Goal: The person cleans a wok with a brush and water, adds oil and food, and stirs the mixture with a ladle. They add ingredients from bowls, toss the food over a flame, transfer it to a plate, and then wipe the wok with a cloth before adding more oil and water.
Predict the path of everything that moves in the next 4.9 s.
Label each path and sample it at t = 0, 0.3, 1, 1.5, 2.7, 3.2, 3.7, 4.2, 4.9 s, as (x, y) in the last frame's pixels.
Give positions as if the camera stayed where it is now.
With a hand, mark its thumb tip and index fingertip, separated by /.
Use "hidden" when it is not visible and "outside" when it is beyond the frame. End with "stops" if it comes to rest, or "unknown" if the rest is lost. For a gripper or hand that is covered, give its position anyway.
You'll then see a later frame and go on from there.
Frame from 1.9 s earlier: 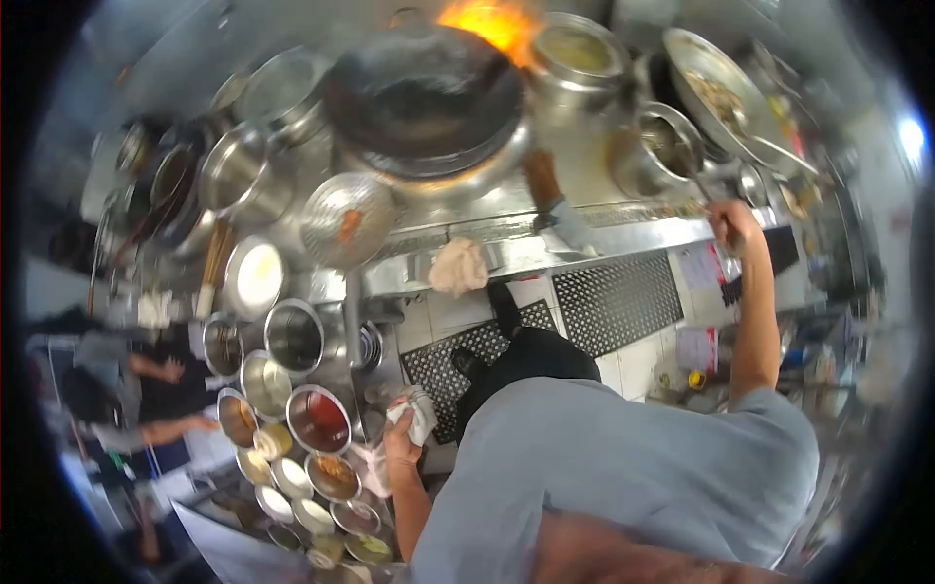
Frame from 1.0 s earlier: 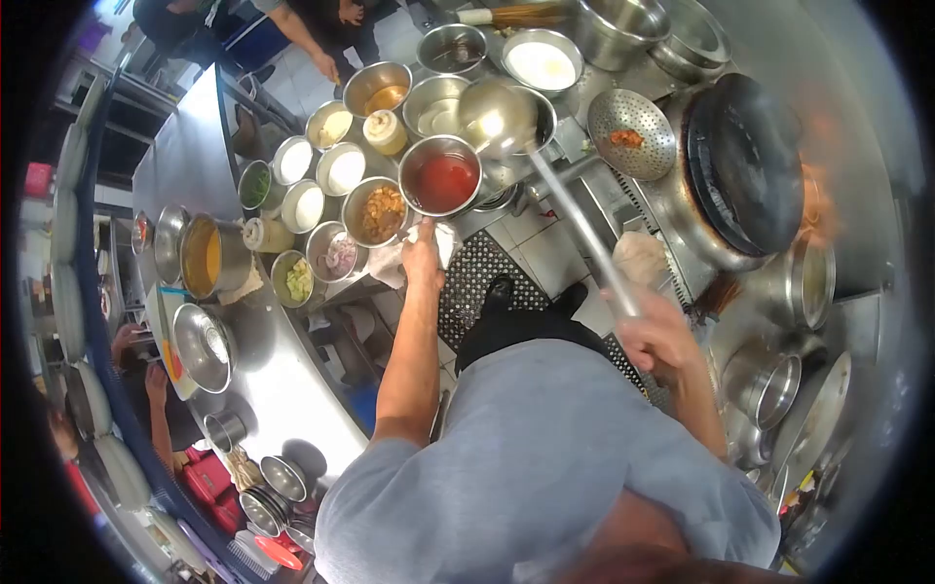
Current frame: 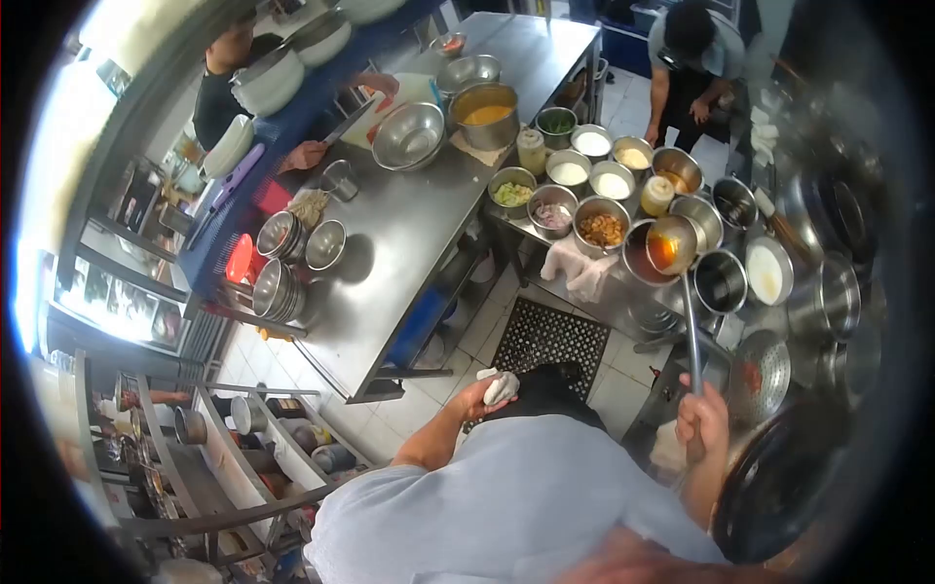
long metal ladle: (687, 292) (702, 307) (790, 518) (754, 551) (733, 558) (758, 535) (750, 527) (714, 562) (760, 549)
large black wok: (779, 479) (779, 479) (779, 479) (779, 479) (779, 479) (779, 479) (777, 481) (765, 486) (771, 498)
white cloth: (498, 387) (509, 406) (713, 339) (701, 397) (688, 379) (734, 430) (765, 459) (759, 472) (726, 481)
red-orange food pieces: (751, 375) (751, 375) (751, 375) (768, 382) (781, 483) (781, 483) (781, 483) (790, 501) (824, 519)
left hand: (500, 372)/(512, 377) (524, 405)/(523, 405) (722, 348)/(718, 342) (710, 399)/(711, 392) (689, 385)/(694, 386) (752, 414)/(751, 431) (782, 459)/(773, 456) (756, 484)/(764, 481) (726, 491)/(734, 489)
right hand: (692, 400)/(687, 381) (705, 402)/(692, 381) (732, 550)/(743, 538) (693, 561)/(701, 557) (685, 560)/(702, 563) (706, 544)/(714, 540) (691, 543)/(697, 541) (653, 580)/(666, 580) outside

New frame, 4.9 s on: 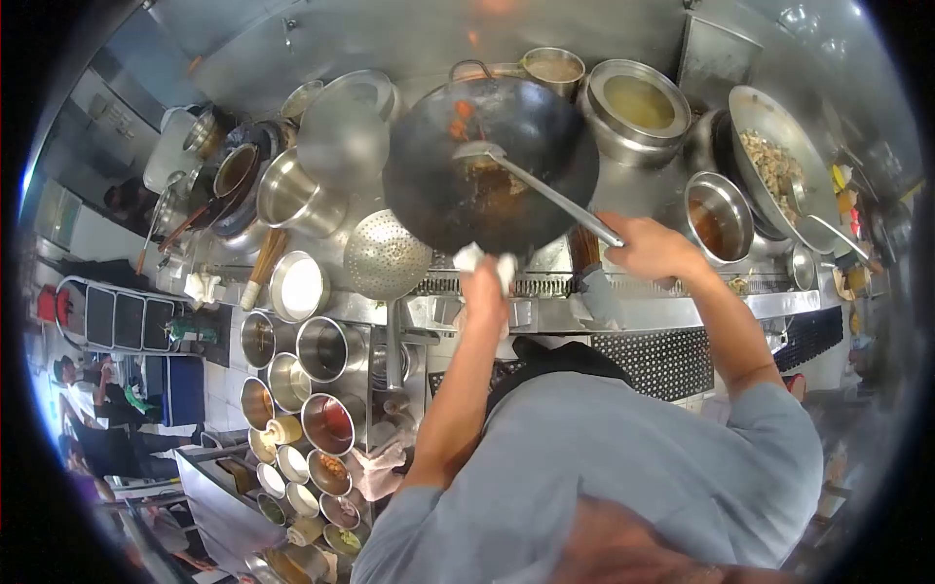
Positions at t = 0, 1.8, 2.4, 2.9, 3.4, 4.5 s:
long metal ladle: (533, 182) (531, 188) (559, 157) (521, 150) (560, 194) (534, 168)
large black wok: (491, 166) (485, 151) (483, 140) (477, 143) (487, 138) (485, 164)
white cloth: (485, 266) (481, 223) (470, 230) (443, 300) (480, 216) (493, 273)
red-orange food pieces: (462, 120) hidden (476, 154) (474, 164) (488, 140) (467, 127)
left hand: (495, 258)/(491, 246) (492, 228)/(494, 225) (472, 220)/(481, 222) (445, 300)/(449, 284) (487, 208)/(489, 207) (499, 261)/(499, 250)
right hand: (614, 249)/(600, 216) (600, 250)/(593, 216) (595, 233)/(586, 212) (580, 237)/(570, 210) (630, 272)/(622, 236) (594, 248)/(587, 212)

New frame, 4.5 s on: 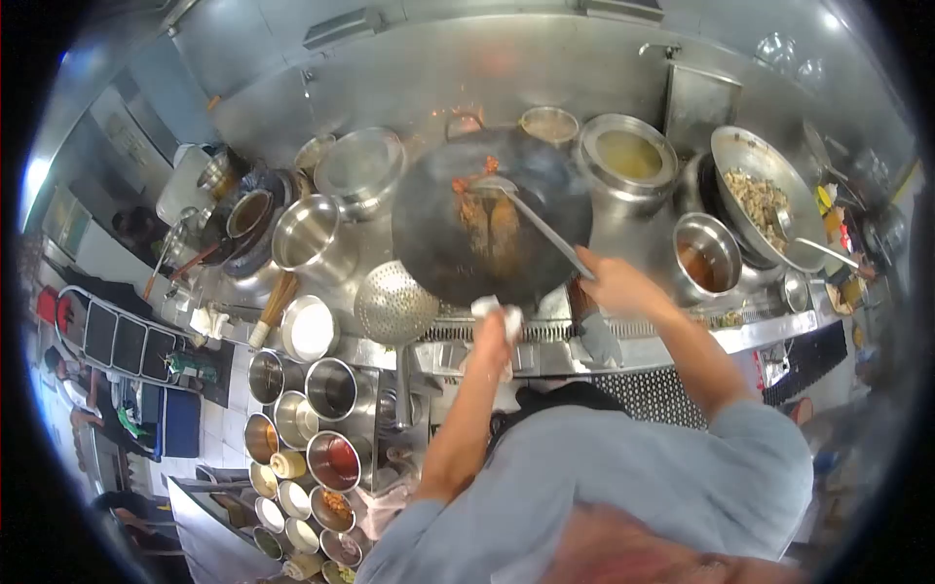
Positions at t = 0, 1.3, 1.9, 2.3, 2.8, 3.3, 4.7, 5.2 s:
long metal ladle: (533, 218) (539, 245) (526, 236) (561, 190) (513, 215) (531, 203) (520, 241) (552, 205)
large black wok: (491, 216) (497, 213) (492, 207) (488, 200) (488, 198) (488, 198) (467, 224) (467, 217)
white cloth: (498, 317) (498, 276) (492, 272) (486, 272) (474, 315) (457, 347) (497, 274) (489, 271)
red-orange food pieces: (475, 182) (489, 215) (488, 207) (487, 203) (475, 209) (470, 221) hidden (468, 225)
left hand: (504, 305)/(503, 295) (499, 265)/(504, 261) (498, 269)/(500, 266) (495, 266)/(496, 263) (464, 300)/(483, 297) (445, 337)/(458, 329) (500, 265)/(497, 261) (497, 265)/(497, 263)
right hand: (589, 285)/(582, 255) (613, 294)/(595, 260) (597, 291)/(581, 260) (605, 275)/(601, 251) (562, 268)/(552, 255) (597, 285)/(587, 251) (616, 282)/(599, 260) (624, 277)/(612, 247)

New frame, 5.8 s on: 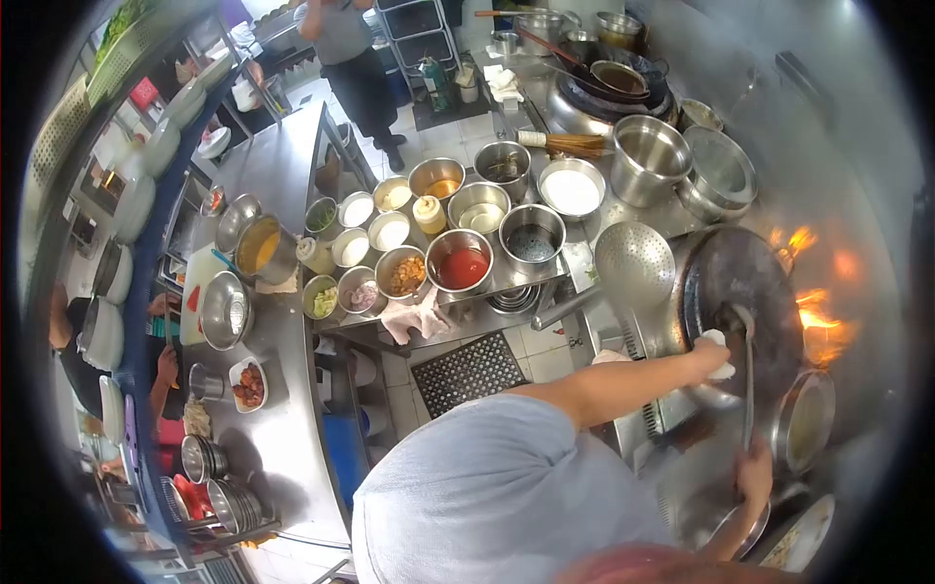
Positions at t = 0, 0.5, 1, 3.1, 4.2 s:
long metal ladle: (748, 365) (751, 369) (783, 382) (775, 378) (780, 420)
large black wok: (742, 311) (748, 316) (746, 309) (762, 334) (757, 316)
white cloth: (716, 355) (712, 361) (710, 346) (712, 364) (673, 359)
left hand: (727, 354)/(720, 350) (725, 357)/(723, 354) (719, 349)/(716, 349) (718, 382)/(715, 375) (679, 367)/(675, 336)
right hand: (743, 456)/(755, 430) (745, 469)/(756, 444) (742, 470)/(760, 449) (754, 453)/(748, 452) (758, 460)/(756, 451)

